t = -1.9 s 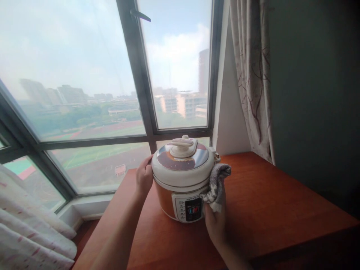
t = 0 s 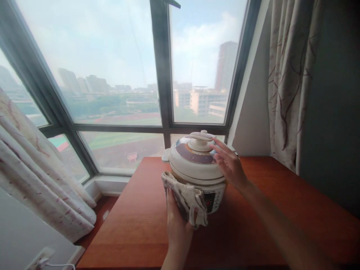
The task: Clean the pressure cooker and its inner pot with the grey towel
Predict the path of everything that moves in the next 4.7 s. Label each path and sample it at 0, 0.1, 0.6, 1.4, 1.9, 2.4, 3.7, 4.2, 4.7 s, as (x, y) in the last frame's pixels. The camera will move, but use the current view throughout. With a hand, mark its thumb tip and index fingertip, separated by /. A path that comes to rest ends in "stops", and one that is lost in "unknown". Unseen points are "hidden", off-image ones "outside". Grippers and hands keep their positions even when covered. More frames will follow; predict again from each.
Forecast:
grey patterned towel: (187, 198) (186, 199) (190, 188) (201, 187) (217, 192) (211, 190) (175, 196) (164, 180) (176, 191)
left hand: (192, 207)/(169, 189) (191, 207)/(169, 190) (204, 204)/(181, 183) (213, 209)/(215, 191) (233, 211)/(236, 198) (220, 211)/(226, 197) (180, 208)/(173, 189) (170, 189)/(168, 182) (182, 205)/(176, 192)
right hand: (216, 156)/(208, 147) (221, 157)/(210, 151) (223, 158)/(211, 154) (224, 158)/(211, 154) (220, 156)/(210, 154) (220, 156)/(210, 154) (219, 159)/(211, 154) (218, 161)/(210, 154) (217, 163)/(211, 154)

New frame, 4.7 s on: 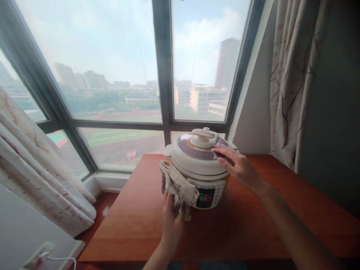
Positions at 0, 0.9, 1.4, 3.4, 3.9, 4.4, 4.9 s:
grey patterned towel: (178, 187) (163, 153) (163, 151) hidden (172, 139) (176, 135) (174, 151)
left hand: (184, 200)/(178, 188) (160, 148)/(166, 146) (165, 150)/(167, 149) unknown

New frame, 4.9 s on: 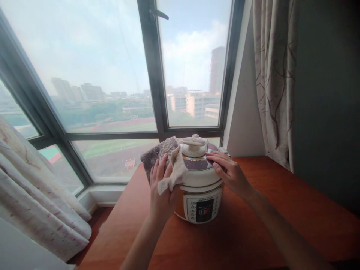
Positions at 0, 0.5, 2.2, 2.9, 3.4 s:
grey patterned towel: (164, 162) (199, 167) (174, 162) (215, 152) (202, 136)
left hand: (177, 179)/(175, 159) (217, 200)/(220, 169) (147, 154)/(150, 150) (164, 158)/(167, 155) (164, 158)/(167, 155)
right hand: (214, 164)/(205, 158) (224, 155)/(220, 146) (162, 189)/(161, 180) (223, 161)/(219, 147) (197, 136)/(196, 137)

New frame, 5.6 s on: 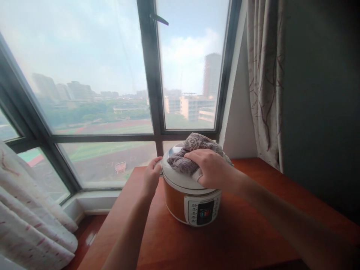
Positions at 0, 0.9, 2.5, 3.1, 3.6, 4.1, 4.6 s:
grey patterned towel: (197, 153) (216, 157) (221, 173) (187, 197) (187, 204) stops
round pressure cooker lid: (192, 164) (192, 164) (192, 164) (192, 164) (187, 147) (192, 141) (241, 148)
left hand: (160, 165)/(162, 159) (161, 163)/(165, 157) (158, 160)/(159, 157) (176, 197)/(176, 193) (180, 204)/(181, 197) (177, 202)/(178, 197) (177, 202)/(177, 197)
right hand: (199, 174)/(183, 159) (218, 170)/(214, 152) (224, 162)/(220, 160) (216, 162)/(208, 157) (183, 139)/(185, 132) (187, 130)/(191, 128) (240, 131)/(242, 124)

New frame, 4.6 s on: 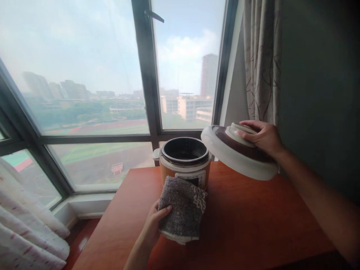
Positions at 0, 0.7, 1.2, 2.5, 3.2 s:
grey patterned towel: (182, 208) (184, 210) (183, 210) (215, 189) (205, 152)
round pressure cooker lid: (239, 150) (252, 199) (245, 199) (249, 200) (249, 200)
left hand: (173, 207)/(174, 201) (176, 208)/(175, 202) (175, 208)/(175, 202) (198, 194)/(200, 189) (167, 149)/(162, 152)
right hand: (238, 132)/(240, 124) (248, 183)/(247, 176) (242, 186)/(240, 179) (225, 178)/(220, 175) (204, 142)/(207, 140)

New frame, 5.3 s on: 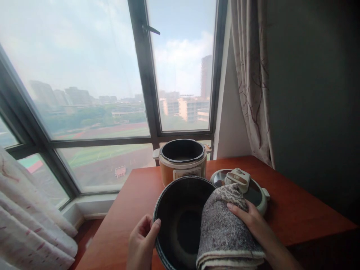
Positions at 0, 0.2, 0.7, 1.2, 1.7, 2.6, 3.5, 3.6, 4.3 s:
grey patterned towel: (228, 229) (225, 229) (220, 225) (216, 221) (215, 219) (172, 220) (199, 238) (203, 233) (178, 250)
dark metal inner pot: (188, 224) (187, 225) (188, 227) (185, 220) (183, 220) (183, 222) (181, 223) (181, 223) (184, 218)
left hand: (160, 217)/(153, 234) (161, 217)/(154, 233) (160, 215)/(155, 231) (158, 209)/(152, 224) (157, 209)/(151, 224) (155, 212)/(150, 227) (154, 212)/(150, 228) (155, 212)/(150, 228) (155, 212)/(152, 225)

